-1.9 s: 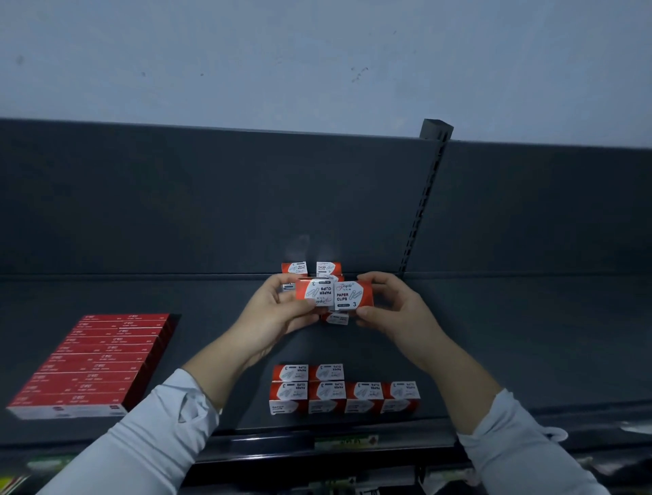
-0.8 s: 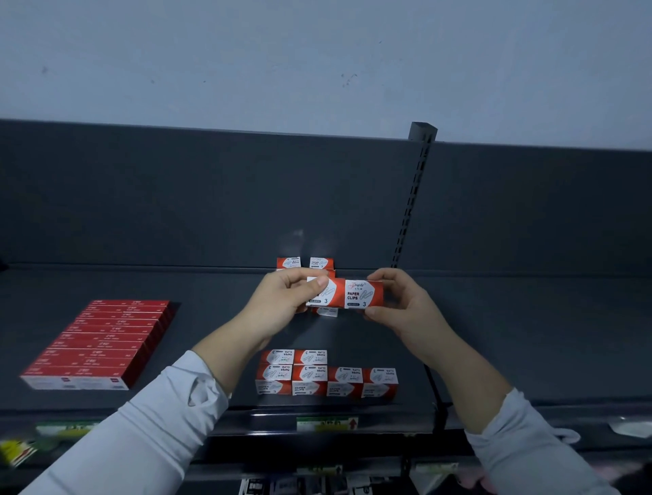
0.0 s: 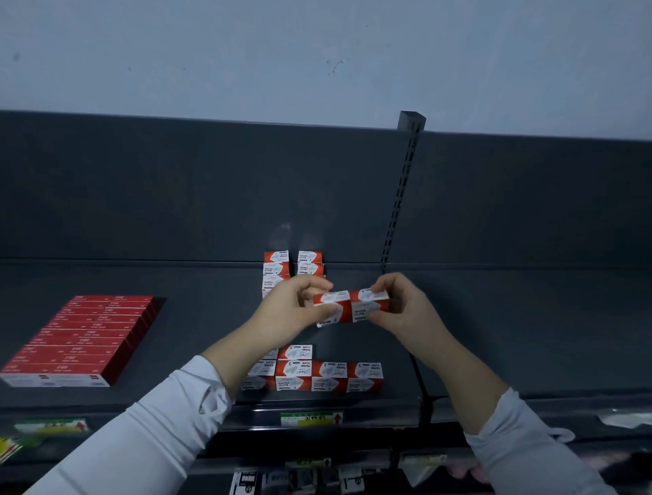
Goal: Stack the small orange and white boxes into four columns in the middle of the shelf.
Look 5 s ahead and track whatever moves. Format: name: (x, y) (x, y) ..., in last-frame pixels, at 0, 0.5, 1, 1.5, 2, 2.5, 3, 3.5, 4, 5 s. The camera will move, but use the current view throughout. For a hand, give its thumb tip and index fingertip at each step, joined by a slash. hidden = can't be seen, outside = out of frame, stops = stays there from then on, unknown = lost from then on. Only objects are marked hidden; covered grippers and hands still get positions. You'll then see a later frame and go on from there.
small orange and white paper clip box: (333, 306) (336, 342) (332, 349) stops
small orange and white paper clip box: (370, 304) (368, 339) (364, 346) (354, 351) stops
left hand: (336, 309)/(334, 289) (343, 342)/(343, 329) (329, 353)/(342, 340) (285, 392)/(293, 332) (287, 391)/(294, 346) (288, 388)/(293, 347) (289, 389)/(293, 345) (268, 305)/(267, 295) (268, 299)/(273, 272) (275, 278)/(284, 267)
right hand: (364, 312)/(372, 294) (362, 346)/(354, 331) (348, 360)/(344, 334) (331, 392)/(332, 331) (328, 385)/(329, 338) (326, 387)/(330, 338) (325, 383)/(329, 339) (328, 314)/(332, 297) (311, 302)/(318, 282) (325, 279)/(330, 273)

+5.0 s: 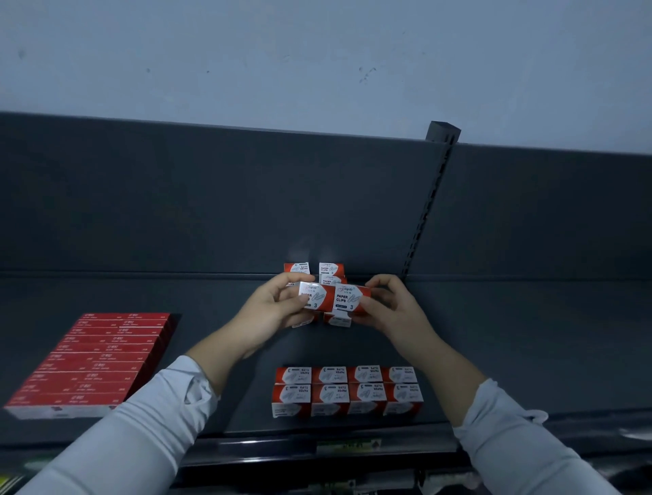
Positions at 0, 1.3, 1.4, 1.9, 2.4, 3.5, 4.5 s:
small orange and white paper clip box: (317, 297) (306, 312) (306, 311) (302, 302) (309, 304) (301, 324) (305, 307)
small orange and white paper clip box: (352, 298) (345, 316) (345, 313) (341, 306) (345, 309) (335, 324) (342, 310)
left hand: (307, 298)/(315, 285) (290, 300)/(302, 292) (290, 298)/(303, 291) (287, 290)/(299, 285) (294, 292)/(308, 290) (283, 319)/(293, 307) (288, 295)/(300, 298)
right hand: (361, 299)/(365, 292) (358, 306)/(355, 304) (358, 305)/(355, 302) (353, 297)/(350, 294) (360, 299)/(349, 291) (345, 317)/(336, 308) (353, 303)/(344, 297)

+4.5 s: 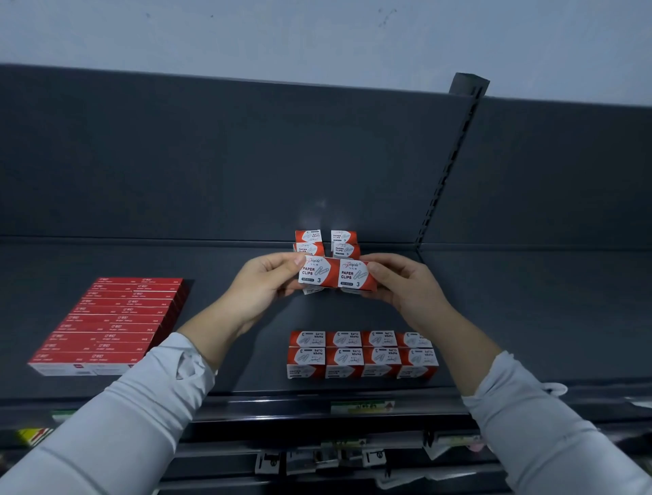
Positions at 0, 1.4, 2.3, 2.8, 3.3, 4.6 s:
small orange and white paper clip box: (319, 272) (308, 321) stops
small orange and white paper clip box: (357, 275) (342, 324) stops
small orange and white paper clip box: (314, 282) (314, 282) (314, 282) (314, 279) (314, 277) (358, 259)
small orange and white paper clip box: (350, 286) (350, 286) (350, 286) (349, 278) (354, 287) (416, 280)
left hand: (302, 258)/(314, 262) (292, 326)/(304, 318) (319, 381)/(321, 311) (303, 292)/(302, 276) (314, 290)/(303, 276) (346, 274)/(350, 245)
right hand: (369, 266)/(359, 261) (333, 354)/(333, 311) (334, 374)/(331, 309) (358, 296)/(356, 265) (360, 304)/(356, 282) (405, 279)/(397, 253)

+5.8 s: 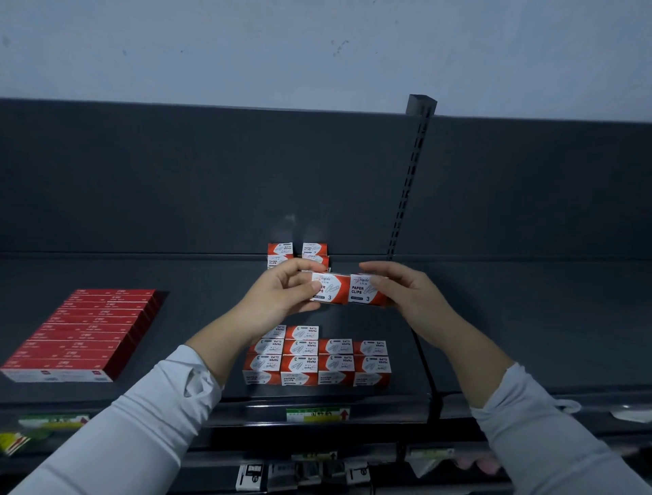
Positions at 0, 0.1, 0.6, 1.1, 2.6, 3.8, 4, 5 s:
small orange and white paper clip box: (330, 288) (332, 287) (343, 310) (336, 326) (332, 331) stops
small orange and white paper clip box: (368, 290) (369, 289) (376, 310) (368, 325) hidden (361, 331) stops
left hand: (318, 285)/(324, 272) (321, 284)/(327, 270) (344, 315)/(343, 299) (340, 325)/(345, 314) (311, 384)/(310, 320) (276, 278)/(273, 254) (275, 273)/(270, 259) (275, 262)/(282, 236)
right hand: (373, 277)/(361, 266) (374, 278)/(364, 267) (375, 309)/(370, 297) (364, 326)/(359, 315) (329, 381)/(333, 319) (312, 287)/(317, 257) (316, 282)/(316, 268) (321, 264)/(315, 237)

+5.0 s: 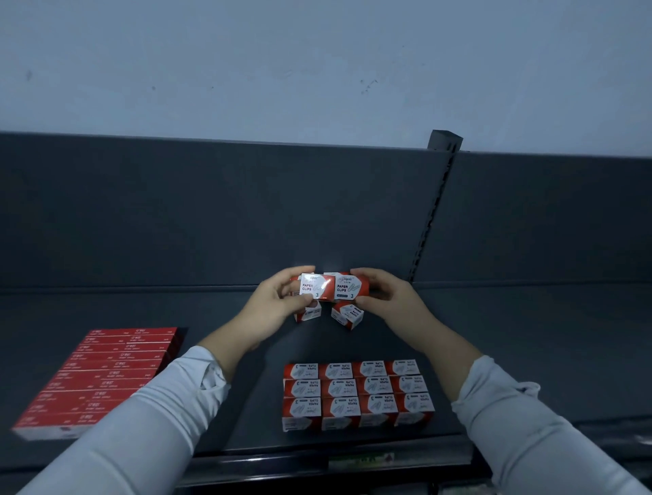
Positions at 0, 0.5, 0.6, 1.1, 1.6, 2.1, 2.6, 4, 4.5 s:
small orange and white paper clip box: (317, 286) (308, 295) (307, 297) (301, 325) (300, 347) (301, 353) stops
small orange and white paper clip box: (351, 287) (347, 293) (345, 295) (338, 324) (336, 346) (335, 351) stops
small orange and white paper clip box: (308, 311) (308, 311) (308, 311) (308, 311) (308, 311) (308, 311) (308, 311) (302, 306) (325, 297)
small orange and white paper clip box: (347, 314) (347, 314) (347, 314) (347, 314) (347, 314) (347, 314) (347, 314) (347, 324) (370, 296)
left hand: (309, 299)/(314, 271) (303, 307)/(306, 277) (302, 308)/(305, 279) (293, 314)/(299, 302) (294, 346)/(298, 334) (305, 362)/(308, 342) (307, 353)/(311, 335) (294, 290)/(304, 299) (316, 281)/(326, 287)
right hand: (357, 300)/(350, 272) (353, 302)/(344, 277) (354, 295)/(344, 278) (340, 324)/(331, 304) (332, 351)/(327, 334) (321, 367)/(322, 345) (326, 357)/(327, 337) (335, 333)/(349, 310) (349, 303)/(360, 285)

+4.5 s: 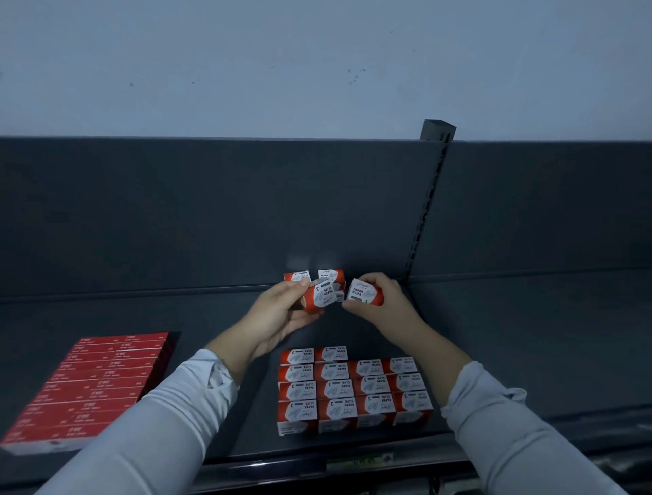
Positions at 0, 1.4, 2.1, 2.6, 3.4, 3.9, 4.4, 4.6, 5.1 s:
small orange and white paper clip box: (319, 296) (369, 303) (367, 309) (367, 322) (363, 344) (361, 348) stops
small orange and white paper clip box: (365, 294) (413, 308) (411, 310) (409, 319) (396, 341) (390, 347) hidden hidden hidden
left hand: (308, 281)/(319, 286) (370, 316)/(363, 283) (356, 307)/(361, 289) (366, 327)/(368, 300) (369, 347)/(367, 337) (368, 355)/(369, 337) (360, 358)/(347, 325) (352, 356)/(341, 335) (336, 337)/(330, 316)
right hand: (343, 302)/(355, 283) (406, 318)/(406, 292) (415, 304)/(405, 290) (399, 319)/(397, 302) (385, 346)/(385, 335) (385, 343)/(370, 335) (365, 369)/(361, 332) (365, 371)/(362, 335) (361, 356)/(360, 319)

